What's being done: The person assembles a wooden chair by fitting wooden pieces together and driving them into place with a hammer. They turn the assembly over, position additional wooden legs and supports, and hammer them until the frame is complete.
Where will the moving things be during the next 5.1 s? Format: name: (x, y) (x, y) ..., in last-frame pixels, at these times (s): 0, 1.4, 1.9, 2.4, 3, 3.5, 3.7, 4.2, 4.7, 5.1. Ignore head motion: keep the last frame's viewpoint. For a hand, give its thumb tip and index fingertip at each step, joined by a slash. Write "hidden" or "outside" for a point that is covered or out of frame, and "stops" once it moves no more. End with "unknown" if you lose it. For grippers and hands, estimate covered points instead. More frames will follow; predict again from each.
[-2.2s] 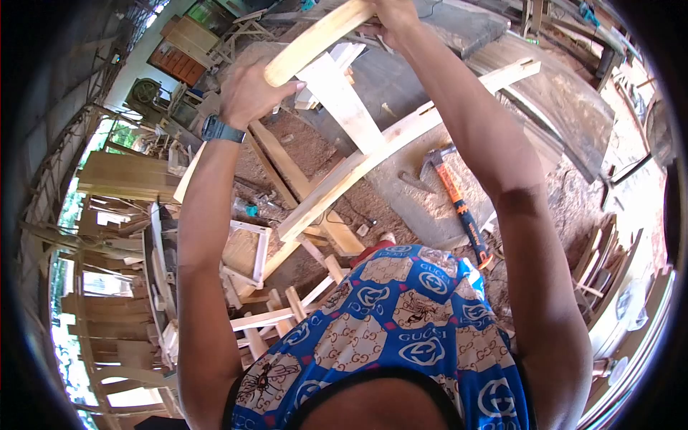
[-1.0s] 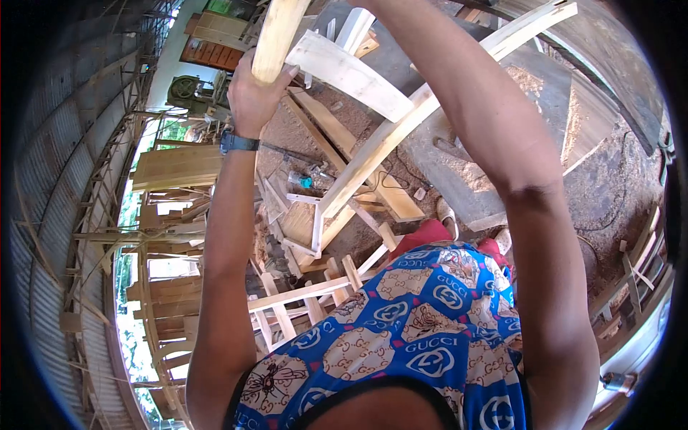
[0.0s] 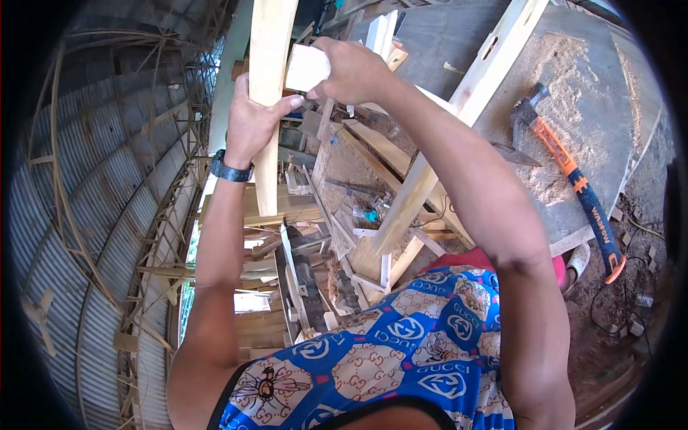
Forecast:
wooden chair frame with curved rails: (360, 91) (354, 85) (352, 92) (351, 85) (311, 97) (308, 102) (309, 103) (313, 103) (314, 106) (314, 112)
orange and black claw hammer: (568, 169) (568, 169) (568, 169) (551, 141) outside (182, 8) outside outside outside outside
left hand: (299, 94)/(267, 74) (306, 90)/(294, 77) (306, 93)/(278, 71) (290, 91)/(266, 71) (281, 101)/(253, 84) stops
right hand: (316, 88)/(322, 52) (316, 86)/(322, 48) (323, 81)/(328, 40) (561, 161)/(569, 140) (185, 12)/outside outside outside outside outside outside

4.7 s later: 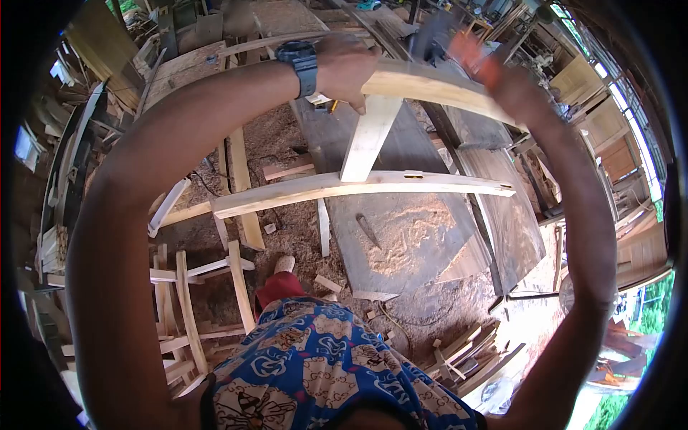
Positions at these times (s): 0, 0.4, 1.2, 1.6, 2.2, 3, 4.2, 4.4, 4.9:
wooden chair frame with curved rails: (371, 137) (367, 139) (353, 94) (355, 97) (363, 95) (379, 133) (372, 141) stops
orange and black claw hammer: (478, 61) (474, 70) (453, 42) (452, 55) (452, 59) (567, 70) (575, 16) (497, 40) (537, 16)
thick wooden block: (359, 100) (359, 100) (359, 100) (359, 100) (348, 98) (391, 63) stops
stack of pale wooden slats: (318, 99) (318, 99) (350, 75) (366, 85) (383, 125) stops
left hand: (355, 103)/(364, 57) (359, 105)/(360, 58) (323, 89)/(322, 62) (336, 103)/(342, 78) (330, 97)/(337, 83) (375, 66)/(368, 38) (351, 86)/(355, 51) (355, 84)/(359, 48) (353, 87)/(362, 53)
right hand: (494, 75)/(490, 64) (488, 88)/(490, 67) (444, 61)/(450, 61) (442, 76)/(448, 71) (440, 80)/(447, 75) (551, 58)/(547, 57) (537, 6)/outside (513, 40)/(503, 27) (526, 26)/(517, 5)

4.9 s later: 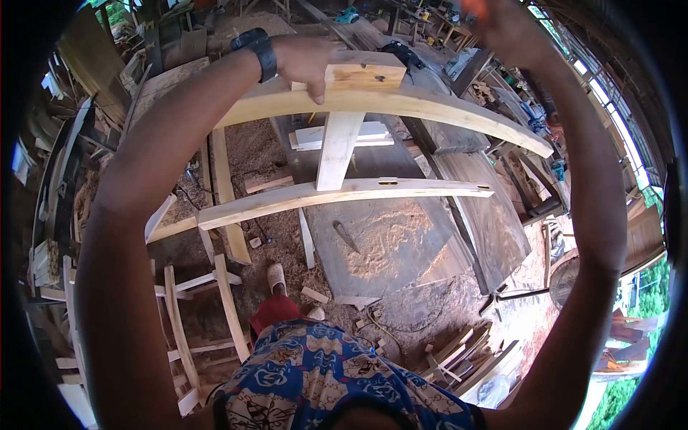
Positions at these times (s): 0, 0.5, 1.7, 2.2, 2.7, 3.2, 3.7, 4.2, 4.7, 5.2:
orange and black claw hammer: (484, 13) (477, 22) (489, 12) (431, 60) (437, 43) (453, 6) (423, 55) (441, 34) (426, 56) (421, 270)
thick wooden block: (355, 72) (354, 75) (354, 77) (354, 78) (354, 78) (354, 78) (353, 79) (355, 76) (358, 80) (391, 104)
left hand: (318, 98)/(326, 66) (317, 99)/(319, 66) (315, 102)/(323, 68) (312, 101)/(321, 66) (314, 99)/(324, 65) (313, 102)/(321, 68) (313, 101)/(318, 66) (315, 100)/(320, 63) (313, 101)/(335, 69) (365, 145)/(367, 107)
right hand: (476, 25)/(468, 6) (461, 37)/(458, 16) (465, 36)/(461, 27) (465, 60)/(456, 40) (458, 57)/(451, 31) (468, 33)/(459, 16) (454, 62)/(441, 30) (467, 55)/(458, 34) (459, 76)/(453, 61) (407, 268)/(415, 268)

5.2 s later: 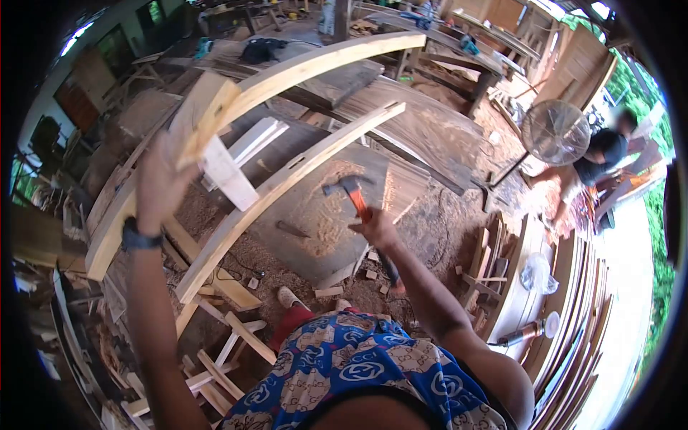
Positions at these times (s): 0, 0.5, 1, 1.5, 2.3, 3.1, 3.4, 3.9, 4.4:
wooden chair frame with curved rails: (228, 174) (228, 174) (228, 174) (219, 179) (296, 255) (289, 221) (284, 210) (283, 212) (313, 170)
orange and black claw hammer: (365, 215) (415, 263) (464, 316) (476, 378) hidden hidden hidden hidden (489, 383)
thick wooden block: (202, 116) (329, 205) (353, 197) (353, 197) (352, 193) (411, 279) (430, 283) (446, 278) (444, 283)
left hand: (205, 161)/(191, 133) (332, 223)/(317, 206) (270, 140)/(262, 119) (155, 150)/(152, 126) (309, 339)/(298, 313) (308, 292)/(300, 266) (305, 274)/(293, 252) (300, 291)/(280, 287) (334, 243)/(316, 235)
right hand: (350, 222)/(360, 217) (413, 258)/(416, 263) (469, 301)/(470, 308) (484, 370)/(495, 367) (322, 207)/(330, 185) (413, 289)/(417, 267) (433, 290)/(439, 271) (454, 281)/(446, 268) (452, 283)/(450, 270)

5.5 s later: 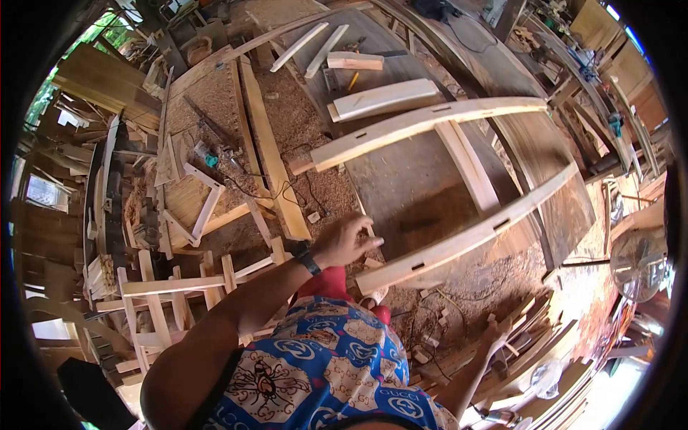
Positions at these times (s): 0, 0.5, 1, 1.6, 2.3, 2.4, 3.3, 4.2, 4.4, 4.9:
orange and black claw hammer: outside outside outside outside outside outside hidden hidden hidden (480, 375)
slim curved wooden leg: (327, 51) (322, 48) (287, 5) (347, 62) (368, 91) (383, 92) (365, 82) stops
slim curved wooden leg: (299, 46) (299, 46) (299, 46) (299, 46) (299, 46) (299, 46) (299, 46) (299, 44) (280, 36) (223, 33)
left hand: (378, 239)/(368, 220) (313, 74)/(304, 72) outside outside (369, 16)/(364, 29) (398, 17)/(391, 30) (309, 134)/(310, 116) (271, 59)/(277, 69) (241, 48)/(247, 45) (139, 70)/(151, 61)
right hand: (493, 320)/(510, 315) (418, 318)/(429, 315) (385, 350)/(389, 352) (421, 370)/(424, 370) (431, 394)/(433, 391) (434, 397)/(436, 394) (447, 379)/(445, 378) (429, 309)/(425, 313) (431, 309)/(427, 313) (481, 352)/(476, 353)

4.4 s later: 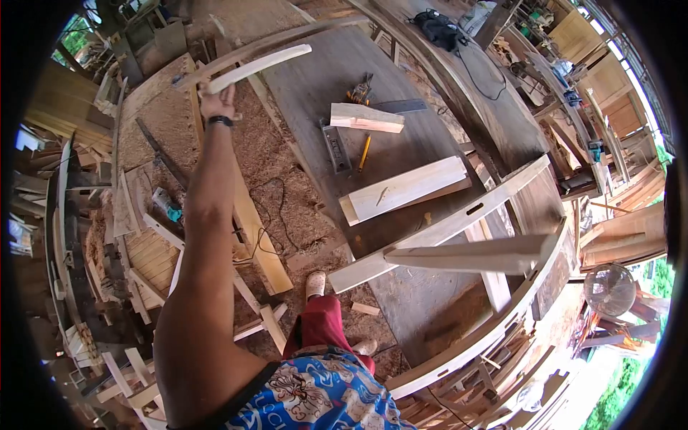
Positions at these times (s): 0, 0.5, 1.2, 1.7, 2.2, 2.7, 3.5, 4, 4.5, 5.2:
orange and black claw hammer: hidden (474, 412) (476, 406) (464, 420) (473, 414) (495, 401) (555, 414) (584, 410) (564, 403) (560, 402)
slim curved wooden leg: (258, 67) (174, 109) (468, 420) (468, 418) outside (525, 419) (518, 413) (525, 399) (520, 391) (502, 402)
left hand: (203, 85)/(212, 79) (50, 199)/(61, 175) unknown
right hand: (441, 380)/(436, 381) (480, 398)/(475, 398) (490, 402)/(483, 405) (479, 417)/(474, 420) (490, 410)/(484, 414) (507, 397)/(502, 403) outside outside outside/(560, 426) (540, 426)/(545, 421)

